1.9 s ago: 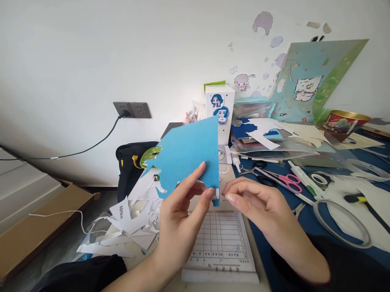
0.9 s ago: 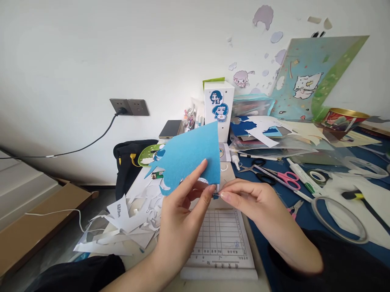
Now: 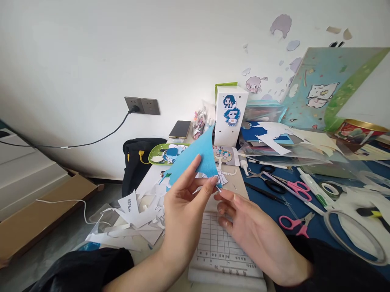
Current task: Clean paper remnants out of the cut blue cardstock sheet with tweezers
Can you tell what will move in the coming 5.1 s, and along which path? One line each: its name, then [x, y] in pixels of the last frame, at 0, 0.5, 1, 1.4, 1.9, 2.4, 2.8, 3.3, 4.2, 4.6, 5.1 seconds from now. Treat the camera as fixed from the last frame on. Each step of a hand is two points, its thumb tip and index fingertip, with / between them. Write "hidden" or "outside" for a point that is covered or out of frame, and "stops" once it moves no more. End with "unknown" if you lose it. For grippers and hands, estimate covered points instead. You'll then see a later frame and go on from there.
blue cut cardstock sheet: [198, 159] [200, 161] [198, 160] [210, 156] [223, 160] [245, 137] [296, 43] [316, 187] [267, 177] [265, 135] [242, 154]
tiny white paper strip: hidden hidden hidden hidden hidden hidden [366, 67] [303, 139] [295, 124] [280, 64] hidden
left hand: [215, 179]/[199, 156] [215, 179]/[201, 157] [222, 184]/[209, 159] [226, 196]/[223, 165] [231, 202]/[232, 170] [229, 177]/[236, 165] [267, 122]/[283, 101] [250, 186]/[300, 192] [249, 124]/[240, 124] [228, 93]/[218, 70] [255, 82]/[242, 102]
right hand: [235, 195]/[221, 192] [235, 194]/[222, 191] [243, 192]/[242, 197] [241, 192]/[239, 198] [247, 187]/[246, 192] [261, 184]/[257, 188] outside/[373, 74] [321, 125]/[320, 144] [312, 111]/[300, 133] unknown

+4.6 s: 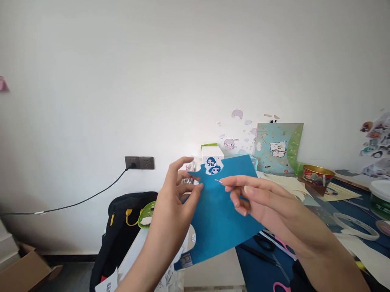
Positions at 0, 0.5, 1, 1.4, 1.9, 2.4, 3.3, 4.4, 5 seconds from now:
blue cut cardstock sheet: [221, 213] [210, 226] [198, 200] [192, 194] [197, 202] [212, 217] [218, 217] [223, 187] [223, 185]
black tweezers: [259, 255] [259, 255] [259, 255] [259, 255] [270, 216] [283, 168] hidden hidden hidden
tiny white paper strip: [218, 181] hidden hidden hidden hidden hidden hidden [201, 178] [201, 177]
left hand: [203, 182]/[198, 166] [212, 183]/[211, 187] [185, 171]/[184, 171] [183, 166]/[178, 171] [191, 175]/[189, 172] [207, 183]/[203, 183] [216, 192]/[218, 184] [201, 182]/[201, 175] [201, 181]/[202, 176]
right hand: [243, 185]/[225, 184] [228, 191]/[213, 186] [284, 169]/[278, 177] [249, 240]/[250, 235] [241, 247]/[238, 240] [293, 160]/[284, 162] [240, 187]/[229, 187] [216, 205]/[206, 204] [216, 203]/[207, 205]

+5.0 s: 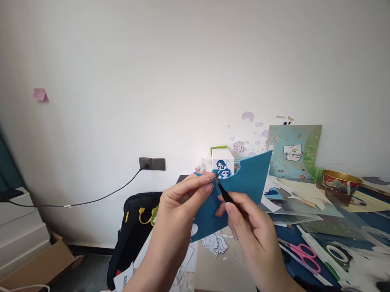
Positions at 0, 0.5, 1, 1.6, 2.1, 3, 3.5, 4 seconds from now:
blue cut cardstock sheet: [235, 188] [235, 190] [231, 201] [256, 229] outside [291, 285] [284, 279] [284, 279]
black tweezers: [227, 197] [224, 199] [265, 173] [272, 196] [280, 227] [282, 282] outside outside
tiny white paper strip: [213, 179] [212, 180] [231, 179] [247, 178] [252, 208] [260, 266] [251, 273] [247, 286]
left hand: [213, 184]/[215, 179] [213, 182]/[214, 174] [206, 179]/[196, 168] [226, 247]/[245, 239] outside/[276, 275] [256, 288]/outside [242, 282]/[248, 285] [237, 277]/[245, 288]
right hand: [228, 206]/[219, 208] [226, 206]/[217, 212] [263, 171]/[260, 167] [265, 190]/[262, 200] [276, 226]/[275, 238] [283, 285]/outside outside outside

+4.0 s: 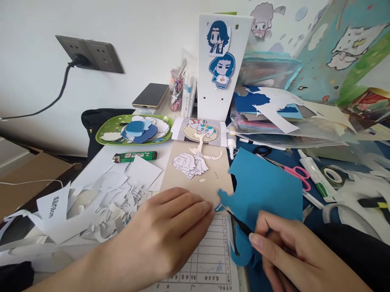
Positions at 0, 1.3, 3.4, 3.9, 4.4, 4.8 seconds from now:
black tweezers: [244, 228] hidden hidden hidden [242, 211] [208, 237]
tiny white paper strip: hidden hidden hidden hidden [144, 222] [150, 236]
tiny curved paper scrap: hidden hidden hidden hidden [149, 228] [154, 242]
left hand: [206, 221]/[217, 220] [205, 225]/[213, 219] [206, 223]/[213, 222] [207, 226]/[219, 226] [144, 150]/[206, 158] [146, 156]/[215, 167]

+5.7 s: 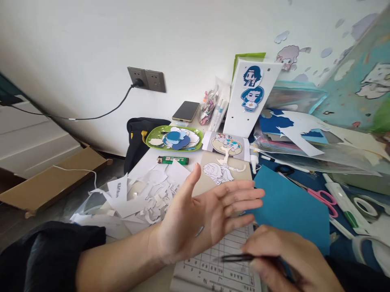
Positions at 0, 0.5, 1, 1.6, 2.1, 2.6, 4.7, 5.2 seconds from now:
black tweezers: [241, 258] [273, 205] [272, 206] [261, 224] [274, 227] [263, 244] hidden hidden
tiny white paper strip: [235, 204] [250, 199] [246, 196] [240, 208] hidden hidden hidden hidden
left hand: [197, 162]/[254, 185] [236, 227]/[248, 221] [238, 222]/[245, 216] [241, 202]/[236, 215] [237, 215]/[238, 231] [224, 237]/[234, 252] [232, 224]/[237, 223] [230, 221]/[235, 223]
right hand: [259, 242]/[259, 251] [278, 203]/[280, 219] [277, 206]/[275, 219] [269, 229]/[265, 236] [276, 229]/[272, 236] [272, 244]/[268, 254] unknown

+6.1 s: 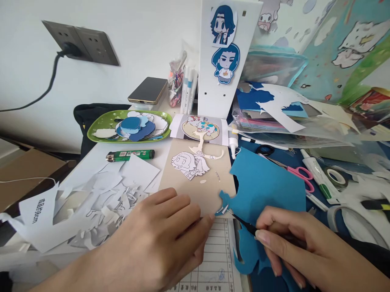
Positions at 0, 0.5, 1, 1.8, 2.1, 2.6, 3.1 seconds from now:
black tweezers: [251, 229] [251, 223] [263, 196] [249, 199] [248, 202] [249, 202] [257, 213]
tiny white paper strip: [225, 209] [228, 205] [234, 196] [225, 200] [224, 203] [224, 203] [226, 220]
left hand: [204, 231]/[212, 228] [203, 233]/[210, 228] [213, 236]/[226, 217] [212, 233]/[222, 219] [214, 233]/[219, 219] [212, 234]/[221, 220] [214, 218]/[221, 217]
right hand: [249, 231]/[266, 255] [252, 225]/[269, 254] [267, 196]/[279, 212] [251, 197]/[264, 213] [252, 203]/[266, 219] [253, 200]/[265, 218] [258, 216]/[264, 222]

